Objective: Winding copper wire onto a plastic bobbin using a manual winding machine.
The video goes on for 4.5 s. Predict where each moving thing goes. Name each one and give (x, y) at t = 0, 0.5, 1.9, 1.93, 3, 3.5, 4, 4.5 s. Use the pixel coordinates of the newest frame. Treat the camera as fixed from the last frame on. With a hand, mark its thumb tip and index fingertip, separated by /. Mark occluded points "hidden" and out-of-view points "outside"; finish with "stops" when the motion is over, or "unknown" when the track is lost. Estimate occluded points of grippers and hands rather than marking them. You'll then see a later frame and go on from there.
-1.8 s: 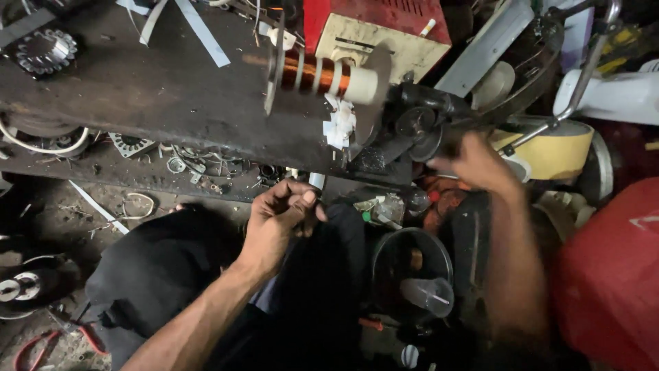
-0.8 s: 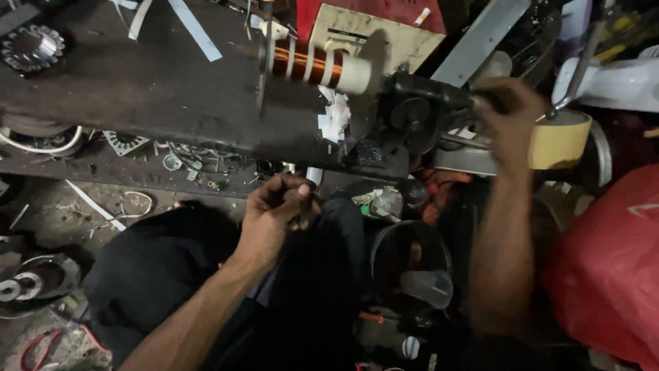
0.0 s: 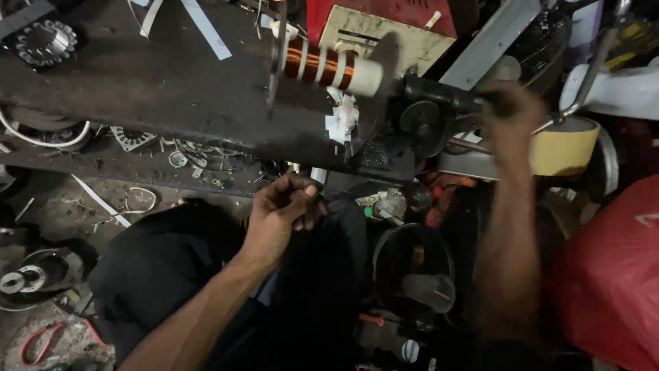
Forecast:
white plastic bobbin with copper windings: (325, 67) (325, 66) (326, 69) (324, 70) (325, 66) (325, 67) (327, 68) (347, 63)
black winding machine crank handle: (489, 100) (454, 137) (483, 103) (471, 107) (497, 105) (457, 133) (460, 159) (500, 114)
right hand: (485, 113)/(485, 90) (435, 153)/(435, 143) (475, 117)/(478, 91) (465, 128)/(463, 108) (489, 115)/(500, 89) (453, 152)/(445, 141) (475, 182)/(460, 163) (507, 120)/(516, 102)

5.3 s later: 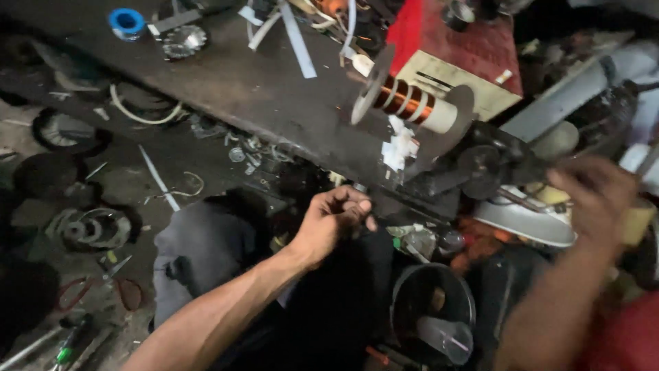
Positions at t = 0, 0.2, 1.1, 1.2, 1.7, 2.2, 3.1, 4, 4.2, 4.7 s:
white plastic bobbin with copper windings: (410, 103) (401, 101) (395, 95) (396, 99) (394, 100) (397, 101) (396, 103) (393, 100) (401, 101) (398, 100)
black winding machine crank handle: (551, 171) (485, 208) (569, 186) (540, 165) (500, 194) (510, 212) (553, 169) (508, 188) (569, 188) (528, 172)
right hand: (550, 186)/(556, 172) (489, 223)/(495, 230) (557, 195)/(568, 182) (524, 169)/(536, 148) (490, 211)/(488, 204) (524, 238)/(516, 217) (543, 174)/(558, 152) (504, 213)/(495, 194) (565, 194)/(573, 175) (519, 174)/(532, 149)

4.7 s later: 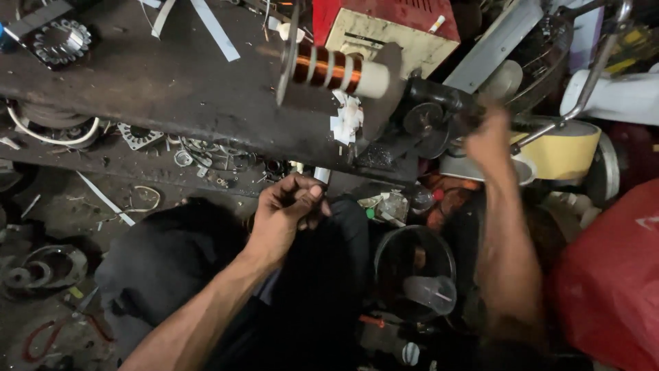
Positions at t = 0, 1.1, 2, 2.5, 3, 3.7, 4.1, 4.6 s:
black winding machine crank handle: (473, 120) (493, 103) (451, 148) (473, 158) (499, 112) (504, 140) (507, 122) (464, 125)
right hand: (464, 123)/(472, 95) (484, 121)/(489, 91) (439, 164)/(442, 160) (488, 180)/(478, 160) (490, 118)/(502, 93) (499, 150)/(504, 132) (503, 134)/(509, 112) (455, 131)/(448, 123)

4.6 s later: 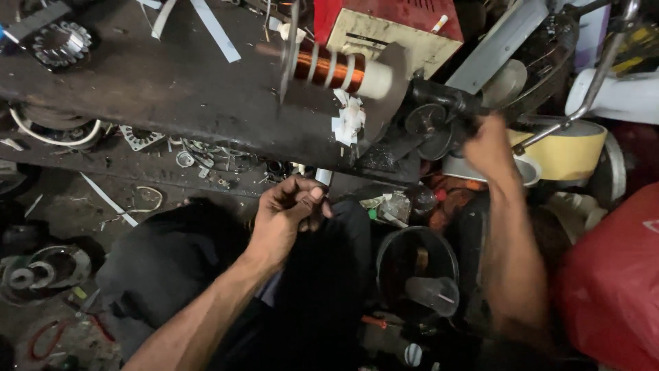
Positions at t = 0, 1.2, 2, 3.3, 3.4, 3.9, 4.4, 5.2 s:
black winding machine crank handle: (470, 126) (456, 151) (451, 166) (511, 118) (476, 124) (449, 165) (499, 144) (514, 134)
right hand: (461, 132)/(453, 124) (444, 167)/(457, 169) (450, 183)/(451, 181) (502, 126)/(512, 105) (467, 124)/(469, 100) (449, 181)/(458, 183) (507, 160)/(508, 143) (516, 146)/(517, 127)

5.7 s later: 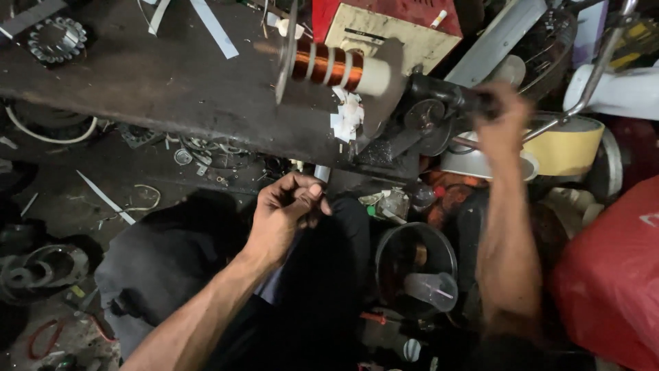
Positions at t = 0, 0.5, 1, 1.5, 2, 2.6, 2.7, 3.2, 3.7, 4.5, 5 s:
black winding machine crank handle: (485, 104) (451, 149) (474, 154) (498, 105) (458, 128) (514, 131) (488, 100) (458, 135) (456, 165) (457, 163) (509, 130)
right hand: (468, 108)/(471, 88) (445, 164)/(441, 159) (491, 177)/(480, 152) (486, 112)/(494, 89) (446, 141)/(440, 129) (516, 147)/(517, 126) (480, 117)/(484, 88) (443, 156)/(442, 142) (465, 185)/(458, 168) (468, 187)/(457, 168) (506, 146)/(510, 127)

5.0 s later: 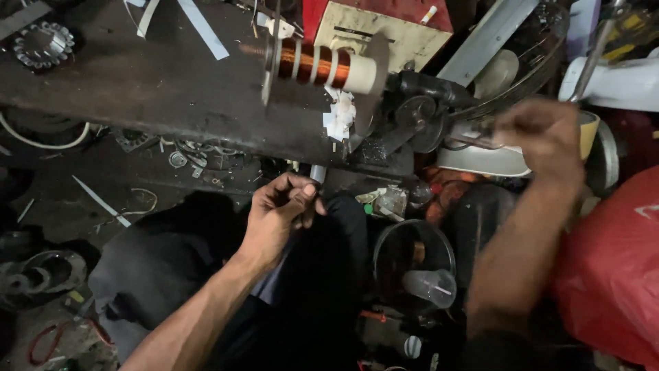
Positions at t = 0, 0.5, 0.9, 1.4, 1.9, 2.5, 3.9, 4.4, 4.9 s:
black winding machine crank handle: (502, 126) (491, 101) (499, 105) (503, 105) (503, 125) (532, 108) stops
left hand: (310, 189)/(315, 191) (310, 188)/(315, 190) (310, 189)/(315, 192) (311, 193)/(315, 196) (311, 193)/(315, 193) (317, 199)/(317, 202) (358, 72)/outside (339, 87)/outside (360, 73)/(345, 38)
right hand: (500, 141)/(504, 123) (474, 101)/(490, 86) (481, 108)/(495, 88) (493, 110)/(505, 87) (493, 137)/(496, 116) (328, 181)/(340, 132) (367, 157)/(375, 148) (339, 38)/(340, 45) (382, 74)/(390, 65)

